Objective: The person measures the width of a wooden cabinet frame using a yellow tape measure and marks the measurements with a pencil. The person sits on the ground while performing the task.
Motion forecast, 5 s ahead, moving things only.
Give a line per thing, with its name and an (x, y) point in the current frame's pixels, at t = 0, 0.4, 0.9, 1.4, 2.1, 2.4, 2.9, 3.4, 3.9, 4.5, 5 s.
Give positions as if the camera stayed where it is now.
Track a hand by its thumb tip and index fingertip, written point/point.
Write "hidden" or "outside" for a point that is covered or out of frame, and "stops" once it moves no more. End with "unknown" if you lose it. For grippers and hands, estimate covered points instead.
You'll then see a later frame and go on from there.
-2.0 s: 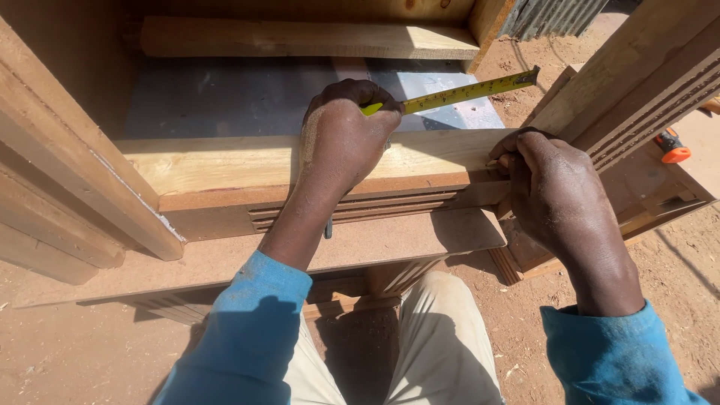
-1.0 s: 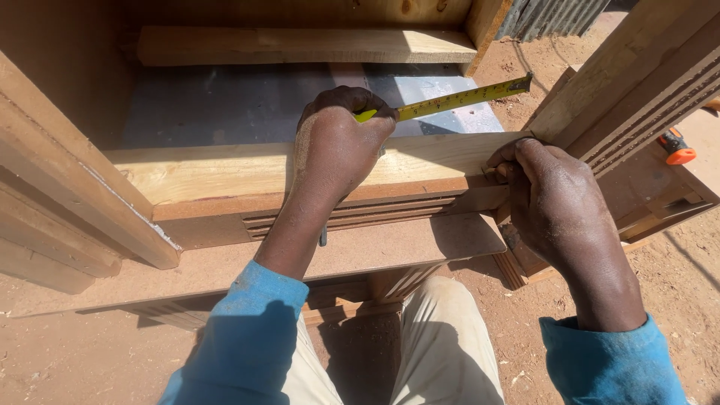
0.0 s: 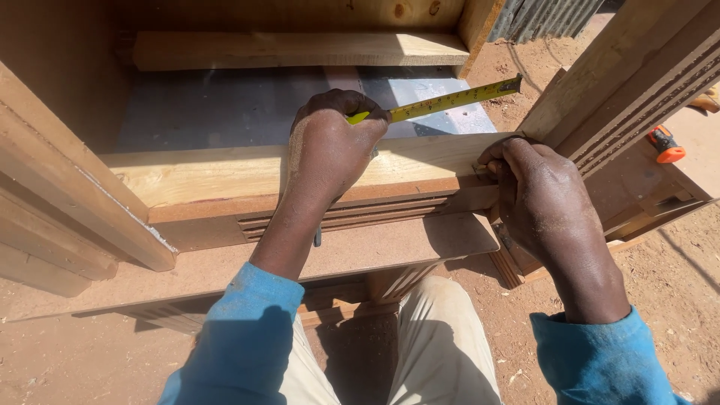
yellow tape measure: (362, 117) (365, 116) (342, 133) (261, 172) (252, 205) (252, 207) (251, 208) (252, 206) (250, 209) (236, 138) (243, 143)
short red pencil: (481, 166) (480, 167) (532, 210) (474, 234) (468, 244) (465, 240) (453, 220) (390, 184) (386, 186) (385, 170) (382, 171)
left hand: (380, 123)/(384, 125) (379, 124)/(386, 126) (367, 127)/(361, 151) (280, 172)/(288, 190) (271, 187)/(273, 210) (274, 185)/(271, 212) (274, 187)/(267, 211) (273, 185)/(269, 206) (270, 187)/(262, 209) (243, 94)/(251, 102) (244, 99)/(253, 103)
right hand: (510, 170)/(491, 167) (506, 163)/(488, 166) (549, 218)/(538, 209) (488, 244)/(474, 232) (480, 247)/(465, 237) (476, 244)/(459, 231) (465, 222)/(453, 212) (409, 184)/(398, 182) (403, 183)/(396, 186) (403, 166)/(391, 173) (396, 165)/(387, 173)

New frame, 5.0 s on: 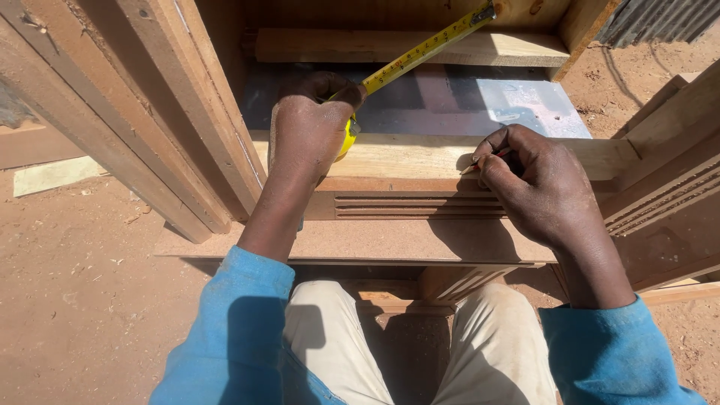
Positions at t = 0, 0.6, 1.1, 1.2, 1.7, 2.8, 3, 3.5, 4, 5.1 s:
yellow tape measure: (349, 129) (348, 133) (350, 133) (349, 133) (352, 133) (365, 163) (363, 155) (355, 168) (357, 168) (361, 168)
short red pencil: (475, 166) (473, 168) (474, 170) (473, 163) (503, 144) (428, 147) (425, 147) (417, 149) (428, 129) (398, 171)
left hand: (357, 89)/(361, 95) (360, 93)/(366, 97) (360, 95)/(368, 100) (359, 96)/(368, 99) (367, 96)/(374, 101) (349, 162)/(349, 169) (338, 147)/(339, 160) (328, 175)/(332, 179) (325, 171)/(330, 172) (326, 175)/(340, 169)
right hand: (490, 161)/(480, 169) (489, 161)/(480, 171) (488, 159)/(480, 169) (489, 157)/(482, 166) (520, 140)/(512, 142) (395, 158)/(395, 167) (391, 144)/(383, 154) (390, 157)/(380, 160) (406, 133)/(395, 132) (391, 171)/(395, 173)

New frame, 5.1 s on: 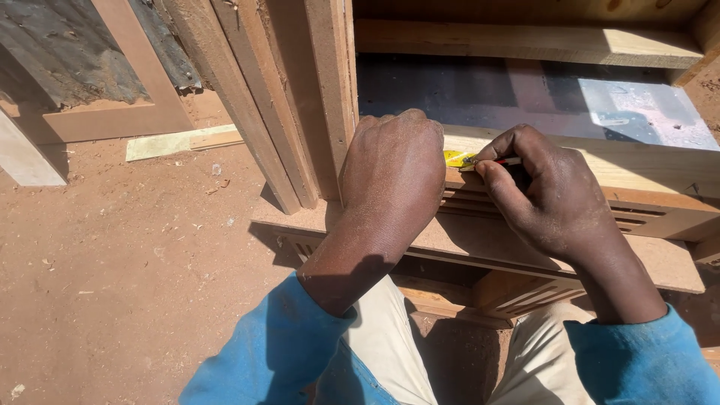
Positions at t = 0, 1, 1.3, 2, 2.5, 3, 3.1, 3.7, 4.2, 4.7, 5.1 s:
yellow tape measure: (451, 159) (452, 159) (452, 158) (450, 157) (451, 157) (454, 158) (454, 156) (445, 164) (436, 172) (434, 371) (434, 367)
short red pencil: (495, 163) (495, 163) (493, 162) hidden hidden (520, 124) (490, 148) (483, 153) (544, 124) (455, 143) (448, 148)
left hand: (414, 162)/(429, 157) (414, 155)/(427, 159) (417, 156)/(429, 156) (408, 162)/(421, 164) (409, 161)/(418, 158) (412, 159)/(423, 163) (421, 158)/(426, 160) (422, 150)/(427, 162) (403, 196)/(413, 193) (441, 372)/(423, 372) (442, 372)/(424, 370)
right hand: (488, 163)/(491, 165) (486, 164)/(487, 166) (486, 162)/(486, 165) (483, 152)/(481, 159) (488, 152)/(487, 156) (526, 129)/(508, 119) (499, 147)/(494, 140) (466, 158)/(468, 163) (551, 118)/(544, 120) (462, 139)/(455, 149) (450, 145)/(445, 157)

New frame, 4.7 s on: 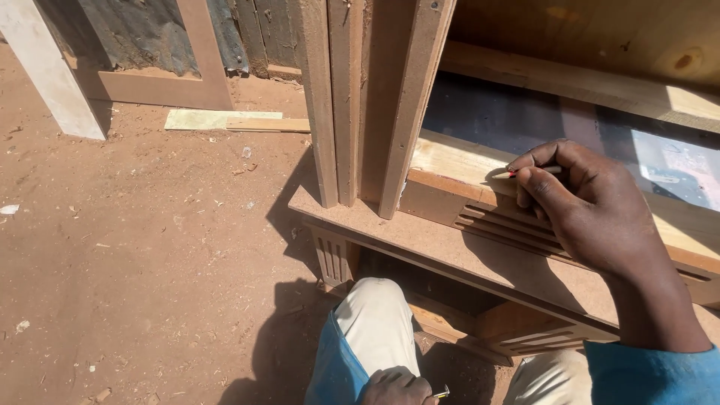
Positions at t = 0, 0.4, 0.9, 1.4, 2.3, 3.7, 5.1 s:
yellow tape measure: (436, 395) (436, 391) (440, 395) (442, 396) (444, 399) (534, 127) (500, 172)
short red pencil: (518, 172) (509, 175) (509, 177) (512, 178) (545, 174) hidden (668, 182)
left hand: (444, 398)/(424, 394) (444, 398)/(425, 392) (446, 403)/(428, 393) (445, 399)/(427, 393) (445, 395)/(436, 402) (523, 128)/(504, 135) (454, 183)/(468, 167)
right hand: (527, 170)/(516, 178) (512, 173)/(503, 184) (518, 174)/(505, 181) (514, 170)/(503, 179) (553, 185)/(533, 172) outside (659, 201)/(654, 208)

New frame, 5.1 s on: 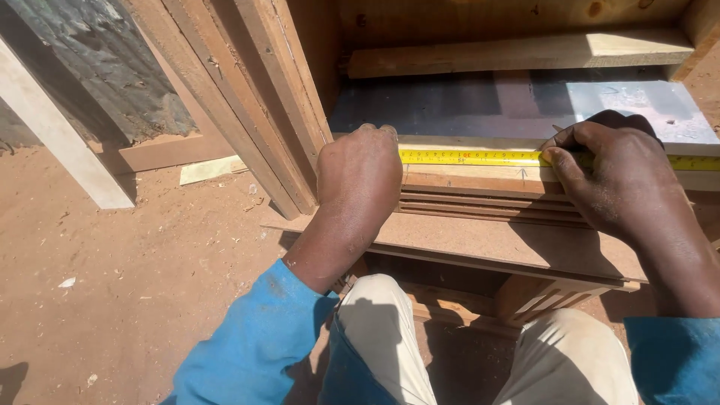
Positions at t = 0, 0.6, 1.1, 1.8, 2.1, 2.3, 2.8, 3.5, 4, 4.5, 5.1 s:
short red pencil: (559, 130) (572, 130) (499, 122) (440, 141) (437, 143) (436, 144) (437, 144) (434, 145) (439, 145) (520, 107) (600, 131)
left hand: (379, 175)/(386, 159) (379, 166)/(391, 167) (383, 162)/(395, 168) (389, 162)/(401, 174) (390, 161)/(402, 171) (389, 161)/(402, 171) (390, 159)/(401, 170) (387, 161)/(400, 171) (387, 160)/(399, 169) (378, 170)/(393, 168) (382, 177)/(393, 162)
right hand: (553, 149)/(559, 156) (564, 155)/(568, 146) (500, 130)/(493, 112) (422, 148)/(424, 157) (423, 149)/(424, 158) (422, 151)/(425, 160) (421, 150)/(424, 160) (423, 151)/(425, 161) (423, 150)/(427, 160) (530, 102)/(531, 101) (583, 134)/(579, 140)

